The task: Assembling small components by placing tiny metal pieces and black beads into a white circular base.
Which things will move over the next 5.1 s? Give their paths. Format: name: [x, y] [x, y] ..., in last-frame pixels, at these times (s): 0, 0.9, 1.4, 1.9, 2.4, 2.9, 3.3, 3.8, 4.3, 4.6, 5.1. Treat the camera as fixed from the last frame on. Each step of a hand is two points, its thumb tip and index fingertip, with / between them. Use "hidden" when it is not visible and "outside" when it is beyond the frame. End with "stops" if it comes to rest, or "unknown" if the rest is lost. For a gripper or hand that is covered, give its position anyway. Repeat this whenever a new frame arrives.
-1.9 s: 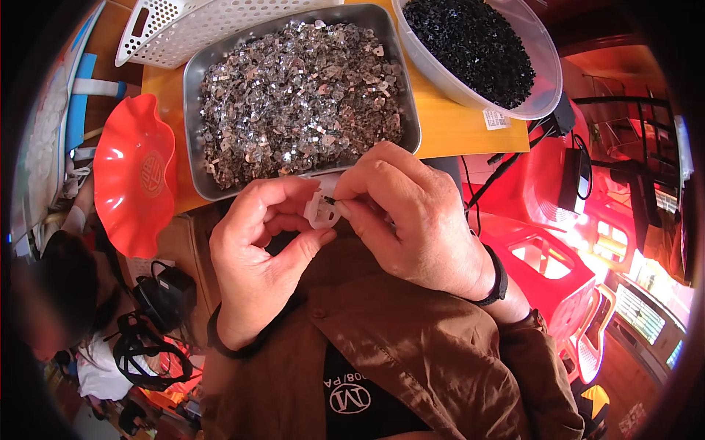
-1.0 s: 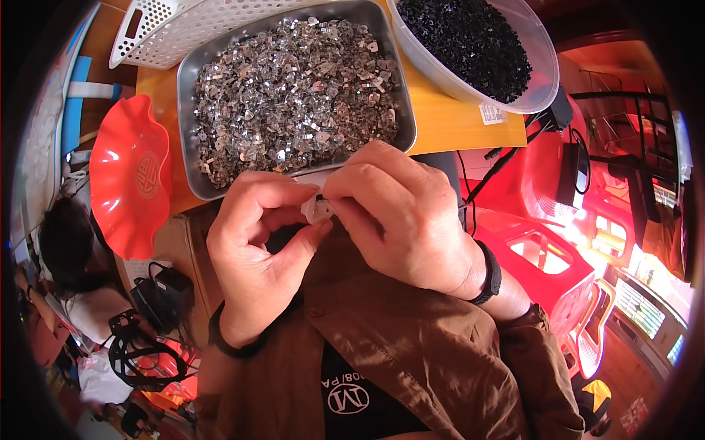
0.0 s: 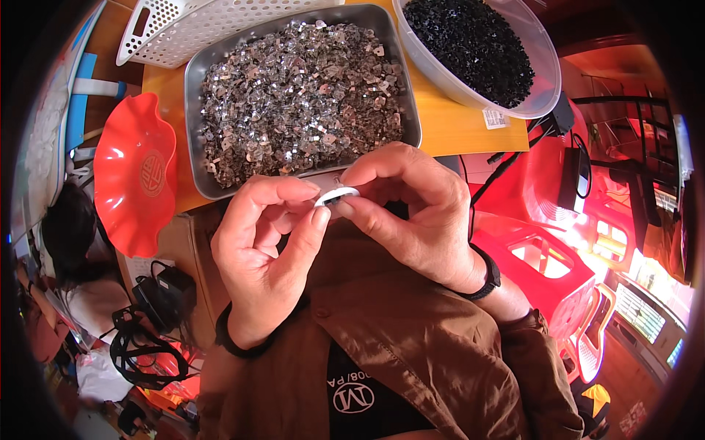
white circular base: [336, 198] [339, 190] [329, 193] [337, 199] [330, 195] [332, 202] [328, 204] [322, 211] [327, 198] [326, 195] [334, 200]
left hand: [321, 211]/[309, 193] [327, 205]/[315, 186] [325, 214]/[321, 183] [332, 217]/[333, 187] [325, 205]/[320, 181] [326, 205]/[319, 194] [329, 212]/[321, 190] [324, 213]/[309, 198] [318, 210]/[309, 191] [315, 210]/[304, 194] [327, 218]/[319, 196]
right hand: [348, 202]/[351, 182] [349, 196]/[362, 185] [341, 197]/[348, 179] [342, 199]/[352, 183] [347, 201]/[345, 180] [347, 211]/[348, 195] [345, 211]/[348, 192] [337, 223]/[348, 205] [343, 205]/[351, 181] [336, 203]/[341, 179] [339, 203]/[347, 183]

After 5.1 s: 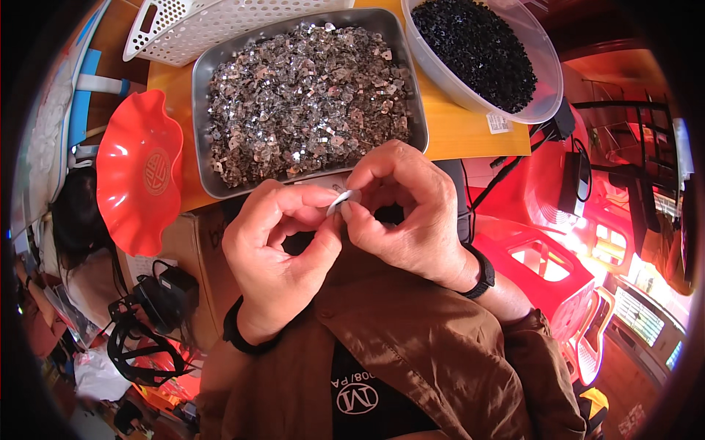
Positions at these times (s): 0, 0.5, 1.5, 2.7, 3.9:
left hand: [335, 218]/[328, 196] [326, 209]/[318, 188] [328, 212]/[318, 190] [260, 210]/[253, 197] [263, 277]/[256, 254]

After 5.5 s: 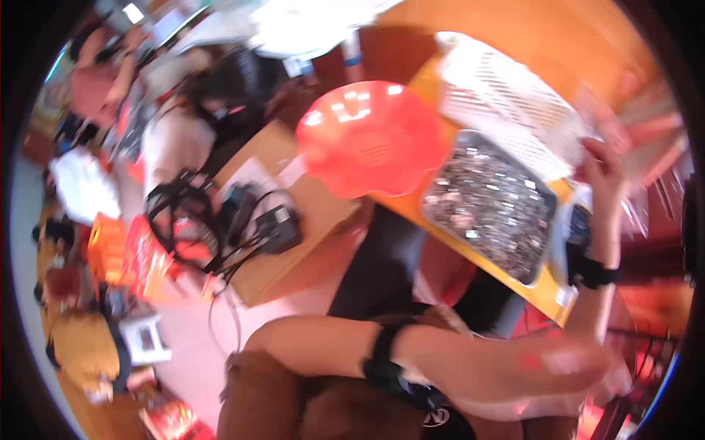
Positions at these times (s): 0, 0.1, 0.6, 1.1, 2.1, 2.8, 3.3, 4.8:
white circular base: hidden hidden [502, 259] [490, 276] [478, 298] [475, 284] [473, 287] [476, 275]
left hand: [579, 410]/[596, 392] [520, 273]/[529, 256] [489, 263]/[492, 242] [484, 274]/[488, 252] [470, 296]/[480, 285] [463, 298]/[468, 275] [462, 294]/[465, 272] [469, 286]/[475, 261]
right hand: [586, 152]/[582, 141] [567, 164]/[562, 151] [519, 259]/[520, 245] [498, 289]/[506, 281] [471, 312]/[495, 283] [471, 303]/[499, 277] [469, 302]/[492, 278] [502, 281]/[511, 274]

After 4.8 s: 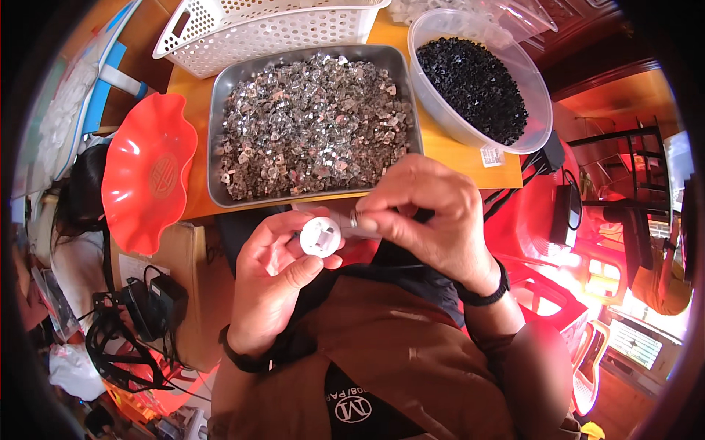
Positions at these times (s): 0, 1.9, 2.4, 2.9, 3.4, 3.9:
white circular base: [321, 236] [354, 273] [350, 258] [333, 251] [345, 262] [345, 257]
left hand: [316, 261]/[311, 218] [358, 307]/[351, 257] [346, 280]/[346, 248] [319, 266]/[323, 231] [334, 279]/[335, 243] [339, 279]/[339, 245]
right hand: [362, 222]/[368, 205] [376, 281]/[366, 269] [375, 272]/[362, 255] [377, 266]/[357, 243] [367, 269]/[353, 258] [374, 275]/[358, 249]

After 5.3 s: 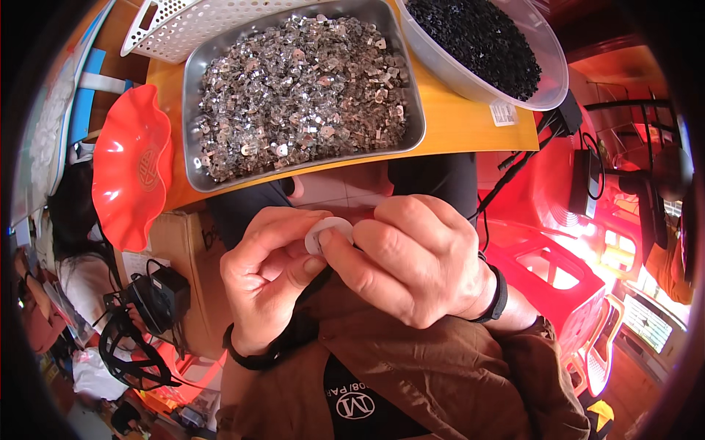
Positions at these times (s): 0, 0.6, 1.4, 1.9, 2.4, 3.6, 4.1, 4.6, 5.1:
white circular base: [328, 235] [303, 233] [296, 240] [318, 232] [335, 227] [338, 247] [325, 237] [324, 231] [321, 237]
small black piece: hidden hidden hidden hidden [440, 142] hidden [338, 238] [343, 239] [341, 245]
left hand: [324, 262]/[317, 217] [294, 236]/[295, 210] [299, 234]/[290, 227] [319, 241]/[313, 210] [333, 246]/[324, 198] [351, 251]/[345, 234] [345, 255]/[331, 233] [340, 247]/[327, 233] [333, 243]/[328, 237]
right hand: [365, 253]/[342, 231] [439, 175]/[448, 141] [487, 56]/[480, 53] [494, 49]/[494, 43] [449, 149]/[452, 126] [363, 244]/[359, 239] [358, 245]/[357, 237] [357, 243]/[354, 229] [362, 249]/[361, 234]

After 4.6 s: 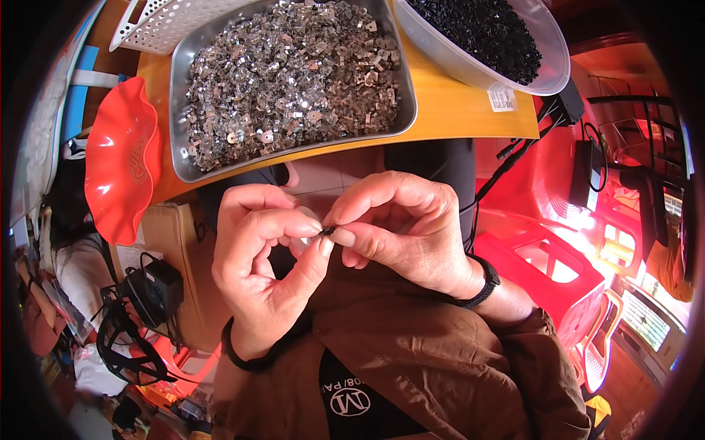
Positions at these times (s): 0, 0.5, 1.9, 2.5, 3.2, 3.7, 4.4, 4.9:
white circular base: [307, 223] [304, 229] [327, 233] [331, 236] [320, 223] [331, 225] [330, 218] [323, 211]
small black piece: [327, 231] [325, 238] [332, 225] [332, 224] [316, 220] [327, 229] [324, 218] [322, 211]
left hand: [325, 239]/[310, 225] [318, 236]/[311, 229] [325, 258]/[309, 210] [332, 256]/[320, 215] [302, 226]/[291, 212] [315, 236]/[309, 218] [320, 228]/[308, 214] [311, 226]/[303, 208]
right hand: [343, 236]/[339, 220] [348, 242]/[345, 226] [353, 227]/[353, 217] [360, 227]/[353, 219] [335, 234]/[343, 201] [342, 228]/[342, 213] [340, 225]/[348, 209] [341, 217]/[339, 188]

